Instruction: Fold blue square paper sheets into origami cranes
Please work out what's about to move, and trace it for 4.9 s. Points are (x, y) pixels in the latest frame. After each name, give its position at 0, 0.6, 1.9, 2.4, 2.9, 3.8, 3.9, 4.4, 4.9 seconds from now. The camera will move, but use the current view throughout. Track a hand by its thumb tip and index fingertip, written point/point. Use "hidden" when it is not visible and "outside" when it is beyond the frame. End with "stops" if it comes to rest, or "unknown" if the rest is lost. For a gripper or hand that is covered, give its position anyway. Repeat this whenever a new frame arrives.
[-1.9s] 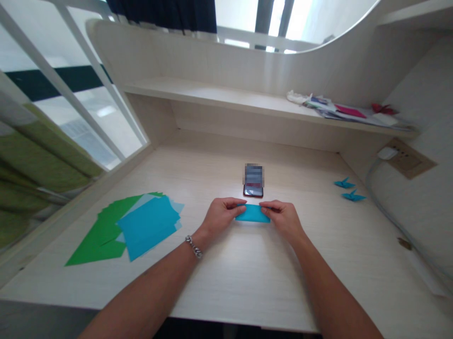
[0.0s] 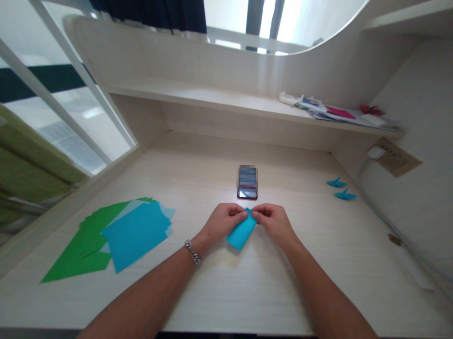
folded blue paper sheet: (242, 231) (242, 229) (245, 223) (246, 219) (243, 215) (250, 207) stops
left hand: (249, 215)/(249, 218) (248, 213)/(249, 216) (249, 209)/(247, 211) (246, 207)/(245, 208) (243, 203)/(243, 204) (249, 210)/(246, 216) stops
right hand: (252, 214)/(251, 213) (253, 214)/(252, 211) (256, 204)/(255, 208) (252, 207)/(253, 209) (248, 212)/(248, 213) (253, 208)/(251, 211) (254, 209)/(251, 210) (250, 211)/(249, 217) (250, 211)/(250, 219)

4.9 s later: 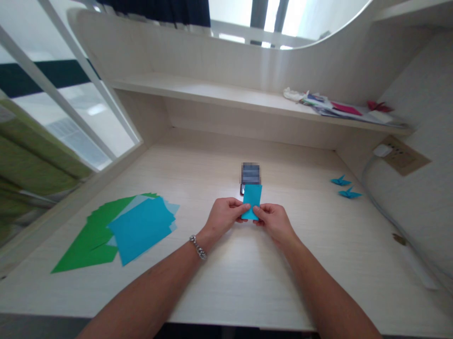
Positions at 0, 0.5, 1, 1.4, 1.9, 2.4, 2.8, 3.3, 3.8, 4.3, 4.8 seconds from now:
folded blue paper sheet: (251, 202) (250, 201) (247, 195) (248, 198) (250, 203) (244, 216) (243, 219) (244, 221) (247, 222) (250, 223) (251, 227)
left hand: (252, 206)/(249, 210) (251, 205)/(249, 209) (247, 201)/(245, 205) (248, 201)/(246, 206) (255, 225)/(254, 210) (252, 212)/(248, 208) (242, 199)/(238, 195) (244, 200)/(239, 198) (245, 202)/(244, 205) (250, 209)/(248, 208) (251, 211)/(250, 215)
right hand: (253, 208)/(252, 215) (253, 207)/(253, 213) (255, 205)/(253, 208) (256, 205)/(254, 207) (256, 206)/(256, 209) (251, 215)/(251, 220) (250, 218)/(253, 224) (250, 219)/(252, 224) (252, 219)/(254, 225) (251, 214)/(251, 216) (253, 216)/(251, 220)

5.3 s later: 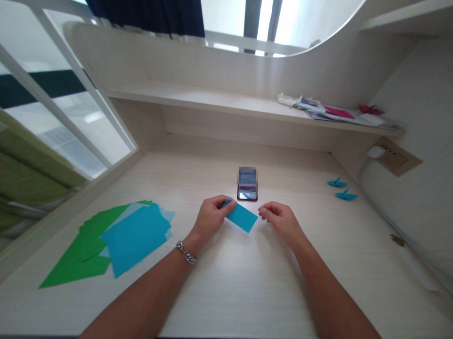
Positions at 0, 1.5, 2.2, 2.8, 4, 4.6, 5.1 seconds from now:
folded blue paper sheet: (241, 217) (253, 212) (254, 230) (255, 232) (251, 237) stops
left hand: (237, 205)/(237, 207) (243, 207)/(245, 210) (246, 215)/(245, 215) (246, 219)/(246, 215) stops
right hand: (260, 212)/(258, 214) (260, 209)/(261, 213) (251, 218)/(249, 218) (252, 220)/(248, 214) (248, 223)/(248, 219) (249, 224)/(250, 219) (248, 227)/(251, 220)

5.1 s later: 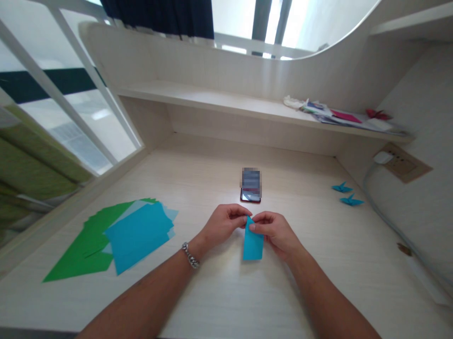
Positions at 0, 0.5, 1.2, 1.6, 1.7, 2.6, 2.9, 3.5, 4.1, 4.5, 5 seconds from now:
folded blue paper sheet: (253, 240) (255, 228) (254, 229) (253, 232) (254, 233) (253, 229) stops
left hand: (250, 221)/(252, 217) (260, 228)/(259, 225) (259, 224)/(259, 227) (258, 226)/(256, 234) (259, 225)/(257, 231) (257, 221)/(256, 228) stops
right hand: (251, 230)/(253, 222) (257, 218)/(260, 212) (255, 217)/(260, 212) (255, 218)/(255, 213) (255, 218)/(255, 215) (256, 214)/(256, 211) (256, 215)/(256, 211) (256, 213)/(257, 210) (259, 212)/(258, 211) stops

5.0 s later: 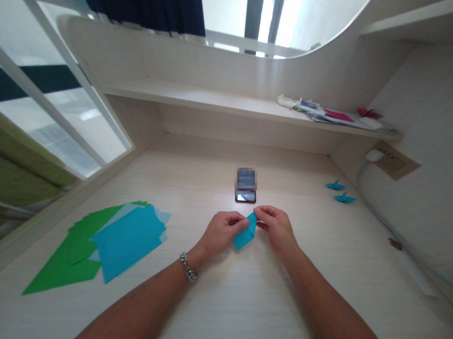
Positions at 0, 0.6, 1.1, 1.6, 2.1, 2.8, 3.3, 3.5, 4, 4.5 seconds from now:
folded blue paper sheet: (246, 232) (246, 234) (246, 235) (245, 232) (242, 222) (244, 228) (248, 229) (248, 230) (244, 213) (243, 214)
left hand: (251, 221)/(249, 231) (252, 223)/(250, 231) (252, 226)/(251, 232) (250, 220)/(250, 228) (244, 212)/(245, 219) (248, 215)/(245, 219) (229, 198)/(233, 207) (245, 212)/(244, 215) (241, 208)/(241, 208) (237, 204)/(236, 204)
right hand: (256, 211)/(255, 213) (254, 214)/(253, 217) (264, 203)/(260, 212) (252, 212)/(250, 218) (246, 216)/(248, 224) (249, 217)/(250, 222) (252, 219)/(254, 224) (251, 220)/(254, 225) (259, 207)/(256, 212) (252, 214)/(253, 211)

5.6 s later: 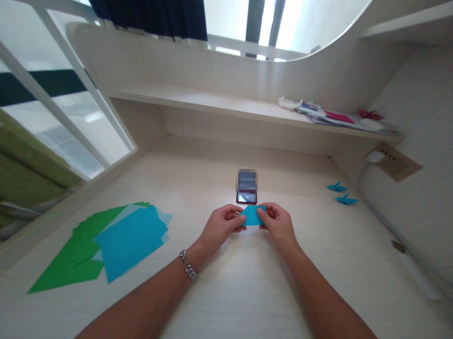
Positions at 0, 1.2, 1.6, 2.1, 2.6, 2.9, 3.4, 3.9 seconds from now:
folded blue paper sheet: (252, 216) (251, 217) (246, 221) (246, 222) (249, 226) (250, 228) (251, 230) (251, 226)
left hand: (248, 217)/(245, 214) (248, 219)/(248, 215) (248, 219)/(246, 219) (248, 219)/(247, 217) (247, 220)/(249, 215) (243, 225)/(250, 221) (246, 227)/(251, 221) (242, 211)/(243, 206)
right hand: (258, 210)/(258, 209) (254, 212)/(250, 214) (251, 217)/(249, 217) (252, 217)/(250, 216) (253, 218)/(251, 216) (253, 217)/(251, 217) (253, 218)/(252, 219) (255, 214)/(252, 216)

